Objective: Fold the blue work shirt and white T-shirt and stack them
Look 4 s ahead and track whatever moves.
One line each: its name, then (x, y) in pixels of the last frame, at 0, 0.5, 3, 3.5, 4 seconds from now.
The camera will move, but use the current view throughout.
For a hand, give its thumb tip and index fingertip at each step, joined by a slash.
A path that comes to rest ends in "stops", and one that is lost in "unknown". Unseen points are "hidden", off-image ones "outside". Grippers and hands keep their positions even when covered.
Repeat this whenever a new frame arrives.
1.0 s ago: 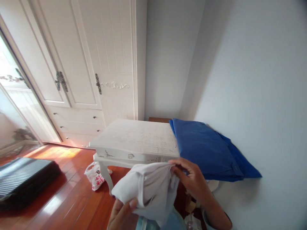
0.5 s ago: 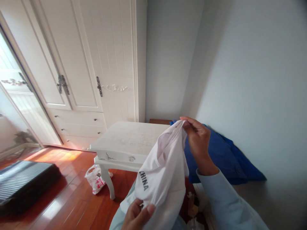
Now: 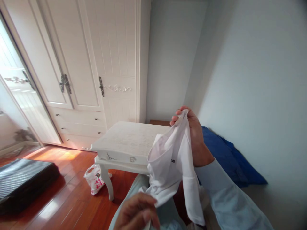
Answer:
white T-shirt: (174, 165) (169, 170) (131, 166) (144, 131) (148, 151)
left hand: (138, 195)/(143, 187) (145, 164)/(146, 168) (80, 127)/(81, 137) (92, 105)/(86, 104) (129, 120)/(127, 119)
right hand: (180, 111)/(182, 110) (186, 111)/(187, 110) (185, 142)/(186, 145) (198, 97)/(200, 99) unknown

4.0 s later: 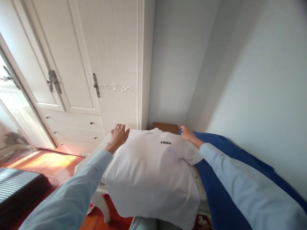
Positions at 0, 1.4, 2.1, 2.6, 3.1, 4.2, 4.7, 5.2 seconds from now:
white T-shirt: (153, 174) (149, 171) (148, 171) (148, 172) (146, 168) (147, 168) (145, 169) (145, 170)
left hand: (128, 129)/(126, 127) (130, 144)/(127, 141) (112, 141)/(110, 139) (122, 143)/(126, 139) (141, 149)/(137, 142) (140, 150)/(136, 142) (141, 151)/(136, 142) (139, 149)/(133, 143)

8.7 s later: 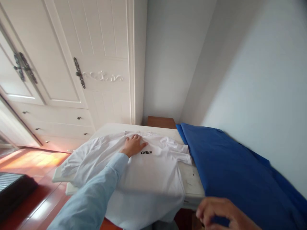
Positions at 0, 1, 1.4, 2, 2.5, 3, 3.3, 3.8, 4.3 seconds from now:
right hand: (203, 223)/(206, 229) (181, 132)/(184, 134) (182, 136)/(182, 133) (157, 162)/(156, 148) (143, 147)/(145, 137) (145, 144)/(147, 137) stops

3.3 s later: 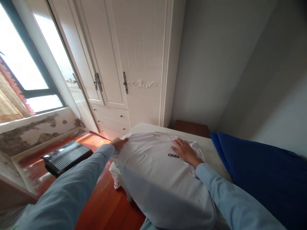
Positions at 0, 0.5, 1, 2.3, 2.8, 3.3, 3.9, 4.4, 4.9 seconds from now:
white T-shirt: (163, 176) (163, 175) (162, 175) (164, 174) (164, 178) (166, 179) (163, 184) (155, 217) (164, 175)
left hand: (129, 138)/(126, 140) (133, 128)/(132, 129) (146, 143)/(146, 139) (140, 136)/(142, 136) (118, 197)/(123, 198) (134, 195)/(130, 184) (132, 203)/(131, 201) unknown
right hand: (172, 147)/(174, 140) (173, 147)/(174, 140) (172, 147)/(174, 140) (177, 147)/(174, 140) outside outside outside outside (233, 168)/(228, 165)

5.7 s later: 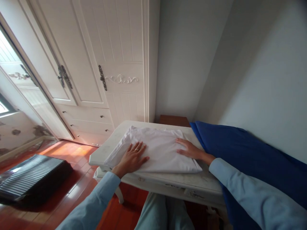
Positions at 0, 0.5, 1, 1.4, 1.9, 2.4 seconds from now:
white T-shirt: (156, 151) (153, 151) (156, 156) (155, 155) (155, 155) (157, 159)
left hand: (148, 158)/(146, 146) (148, 158)/(146, 146) (145, 153)/(145, 145) (172, 183)/(174, 186) (188, 177)/(197, 194) (192, 184)/(198, 199)
right hand: (176, 150)/(173, 141) (169, 176)/(163, 161) (177, 190)/(169, 186) (175, 202)/(177, 214) (200, 199)/(199, 212) (208, 176)/(206, 167)

